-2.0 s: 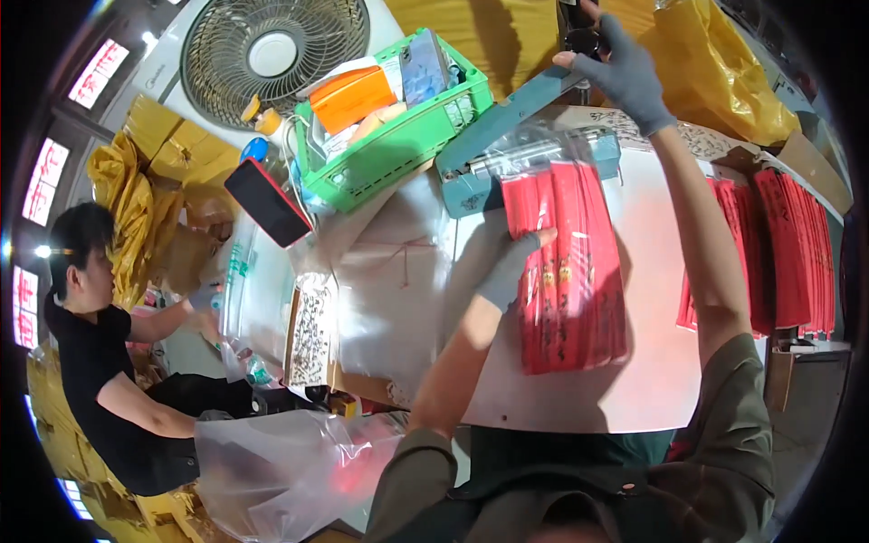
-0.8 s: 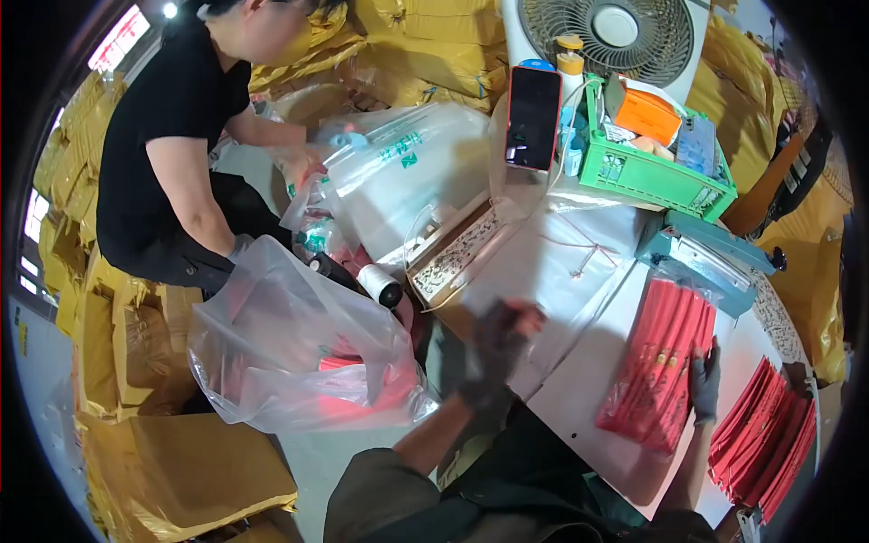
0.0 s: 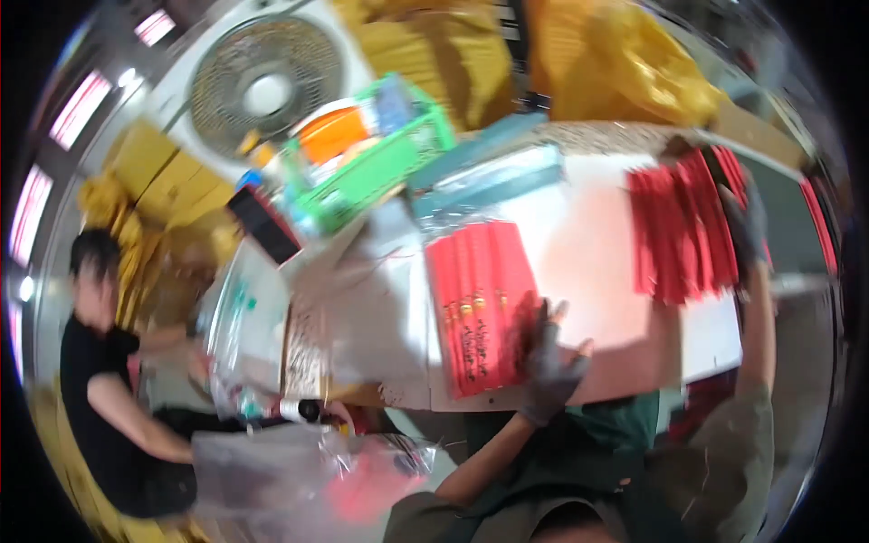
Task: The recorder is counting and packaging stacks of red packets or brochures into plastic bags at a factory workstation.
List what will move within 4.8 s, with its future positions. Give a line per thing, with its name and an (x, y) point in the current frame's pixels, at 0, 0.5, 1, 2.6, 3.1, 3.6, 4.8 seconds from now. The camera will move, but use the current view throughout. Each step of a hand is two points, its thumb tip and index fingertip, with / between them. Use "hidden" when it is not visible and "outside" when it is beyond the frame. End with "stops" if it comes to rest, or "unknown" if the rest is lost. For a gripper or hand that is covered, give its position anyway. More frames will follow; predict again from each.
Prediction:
bundle of red packets: (686, 228) (690, 227) (680, 228) (652, 280) (611, 364) (567, 419) (569, 416)
small clear plastic bag: hidden hidden hidden hidden hidden (377, 317) (398, 332)
left hand: (586, 339)/(562, 301) (596, 232)/(579, 209) (584, 233)/(573, 215) (629, 396)/(594, 288) (619, 399)/(597, 324) (506, 390)/(507, 362) (453, 343)/(459, 339)
right hand: (736, 196)/(749, 174) (725, 208)/(737, 184) (694, 191)/(708, 178) (631, 368)/(648, 302) (636, 402)/(654, 289) (547, 363)/(540, 366) (558, 359)/(559, 360)

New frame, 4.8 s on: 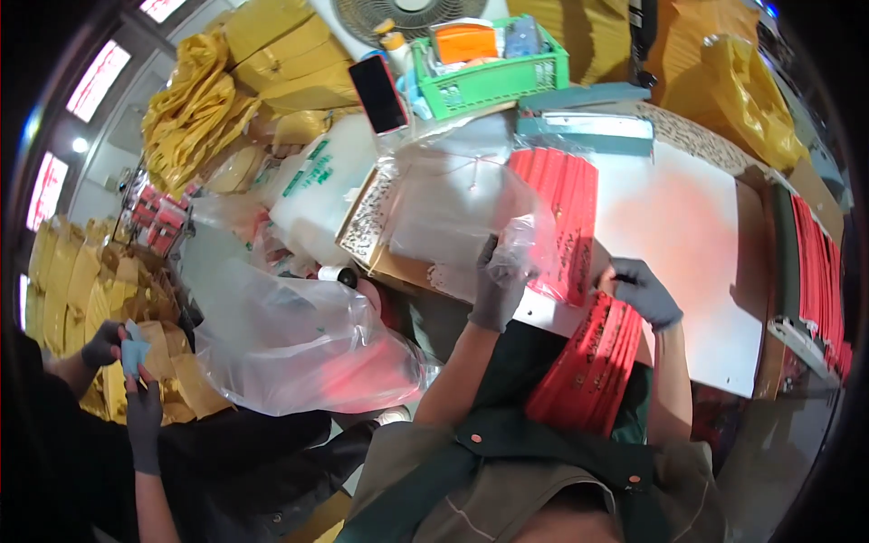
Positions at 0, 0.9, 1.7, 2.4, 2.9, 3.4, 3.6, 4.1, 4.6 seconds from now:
bundle of red packets: (588, 364) (587, 340) (592, 330) (604, 339) (684, 247) (646, 266) (643, 260) (641, 250) (605, 248)
small clear plastic bag: (468, 217) (535, 237) (595, 274) (614, 291) (685, 235) (648, 262) (646, 255) (646, 247) (605, 229)
left hand: (513, 245)/(519, 244) (586, 324)/(578, 314) (583, 366)/(561, 361) (570, 357)/(552, 358) (660, 203)/(659, 182) (375, 169)/(350, 141) (308, 187)/(274, 176) (542, 266)/(519, 155) (596, 221)/(598, 215)
right hand: (600, 292)/(600, 295) (611, 266)/(606, 235) (577, 316)/(583, 296) (638, 374)/(639, 347) (767, 234)/(773, 204) (679, 263)/(682, 232) (682, 239)/(683, 212) (685, 239)/(687, 197) (636, 99)/(662, 78)

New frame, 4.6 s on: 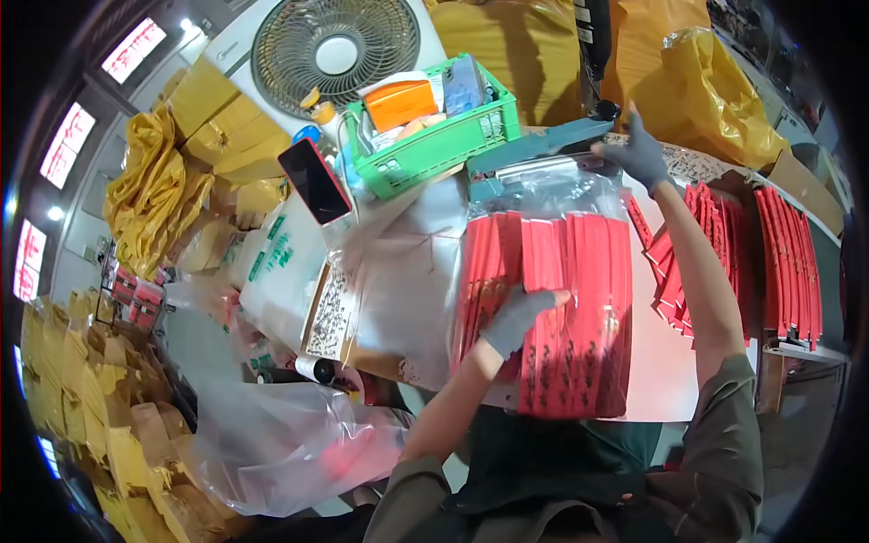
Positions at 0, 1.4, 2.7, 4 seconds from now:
bundle of red packets: (576, 312) (538, 291) stops
bundle of red packets: (699, 258) (725, 274) (723, 320) (589, 439)
small clear plastic bag: (573, 292) (538, 278) stops
left hand: (562, 292)/(564, 280) (641, 247)/(620, 211) (654, 413)/(643, 323) (585, 447)/(608, 398)
right hand: (591, 133)/(618, 98) (772, 258)/(788, 242) (658, 415)/(670, 365) (617, 386)/(587, 309)

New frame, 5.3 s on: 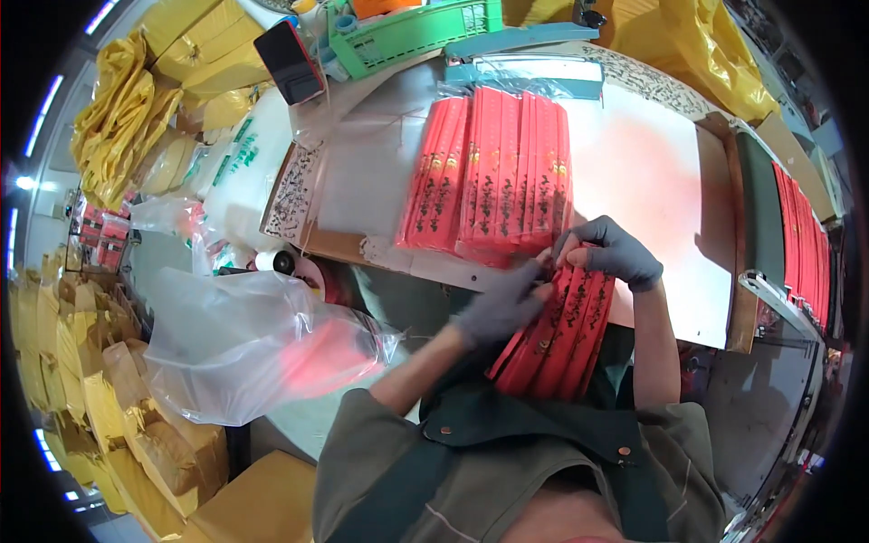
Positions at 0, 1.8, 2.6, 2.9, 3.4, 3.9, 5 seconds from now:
teal heat sealer arm: (520, 38) (520, 38) (520, 38) (520, 38) (506, 36) (502, 54) (518, 37)
bundle of red packets: (557, 330) (550, 304) (685, 265) (629, 224) (535, 139) (527, 154) (507, 159)
bundle of red packets: (802, 244) (802, 244) (802, 244) (802, 244) (802, 244) (802, 244) (794, 186)
small clear plastic bag: (364, 174) (576, 247) (737, 266) (649, 194) (534, 125) (529, 141) (509, 150)
left hand: (532, 278)/(538, 251) (512, 362)/(496, 346) (679, 225)/(684, 198) (641, 210)/(645, 165) (517, 83)/(511, 82) (506, 88)/(508, 85) (653, 144)/(633, 120)
right hand: (570, 260)/(559, 264) (570, 354)/(585, 297) (760, 256)/(776, 237) (663, 157)/(679, 145) outside (560, 33)/(569, 37) (704, 162)/(730, 159)

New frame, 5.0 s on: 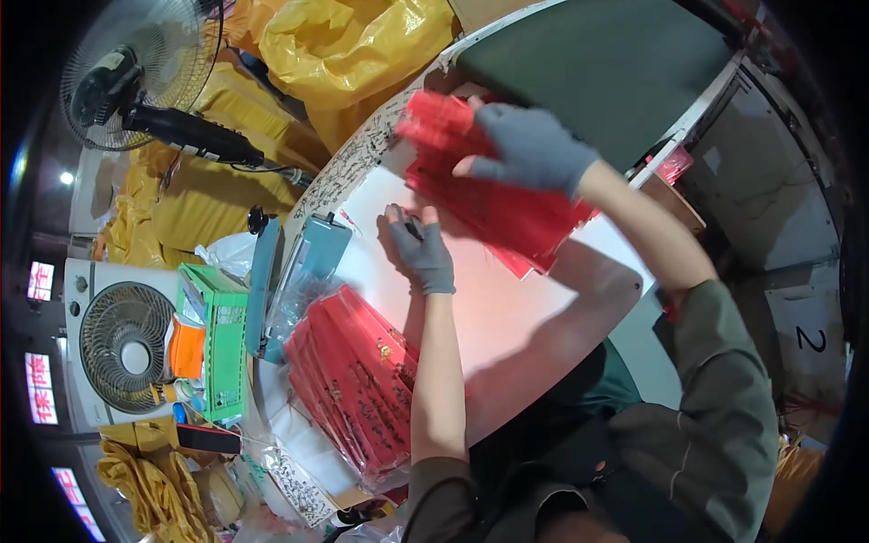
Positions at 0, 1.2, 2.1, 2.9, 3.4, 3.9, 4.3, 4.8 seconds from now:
bundle of red packets: (496, 190) (493, 410) outside (429, 541) (435, 539) outside (489, 453) hidden
small clear plastic bag: hidden hidden (306, 479) (311, 431) (316, 479) (361, 483) (441, 436) (397, 530)
left hand: (424, 207)/(395, 202) (499, 430)/(487, 395) (448, 478)/(433, 441) (323, 444)/(317, 443) (384, 448)/(381, 444) (454, 445)/(441, 441) (508, 486)/(497, 484) (269, 485)/(287, 468)
right hand: (469, 161)/(489, 103) (546, 403)/(510, 346) (432, 443)/(434, 436) (426, 429)/(428, 420) (420, 441)/(401, 424) (439, 428)/(418, 409) (526, 447)/(502, 412) (578, 391)/(535, 414)

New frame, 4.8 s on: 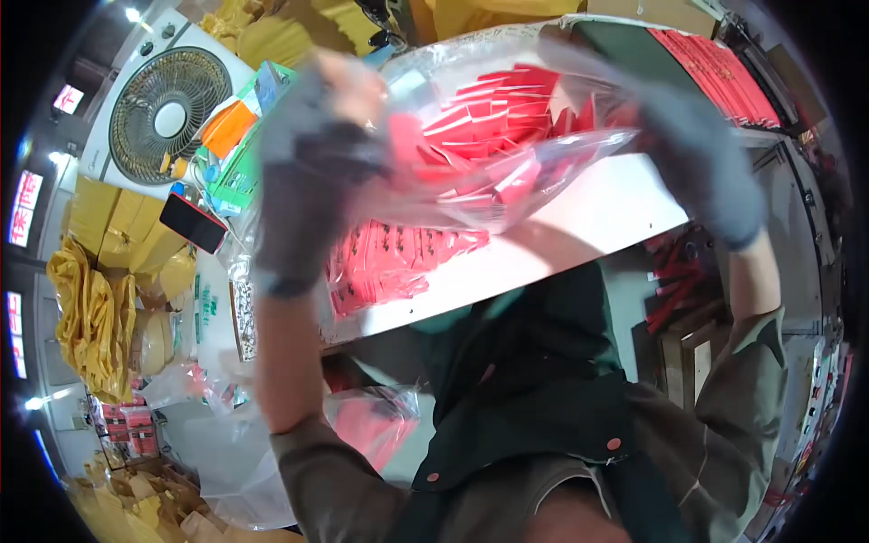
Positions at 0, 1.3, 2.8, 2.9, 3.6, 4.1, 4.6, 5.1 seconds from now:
bundle of red packets: (396, 209) (396, 209) (396, 209) (396, 209) (396, 209) (396, 209) (396, 209) (379, 237)
bundle of red packets: (489, 143) (414, 161) (347, 260) (335, 272) (217, 476) (295, 449) hidden hidden
small clear plastic bag: hidden (275, 329) (275, 329) (275, 329) (275, 329) (275, 329) (275, 329) (376, 233)
small clear plastic bag: (496, 143) (395, 145) (323, 266) (312, 279) (196, 486) (273, 457) hidden hidden
large translucent plastic sack: (265, 462) (265, 462) (265, 462) (265, 462) (297, 475) (283, 469) (294, 427) (294, 427)
left hand: (357, 100)/(380, 103) (360, 132)/(364, 131) (289, 255)/(281, 229) (277, 271)/(260, 247) (236, 510)/(217, 504) (220, 502)/(199, 499) (302, 335)/(271, 283) (339, 253)/(304, 240)
right hand: (634, 126)/(615, 103) (355, 54)/(367, 36) (381, 186)/(359, 200) (364, 191)/(344, 204) (225, 468)/(191, 439) (290, 431)/(283, 434) (472, 126)/(464, 111) (390, 239)/(403, 201)

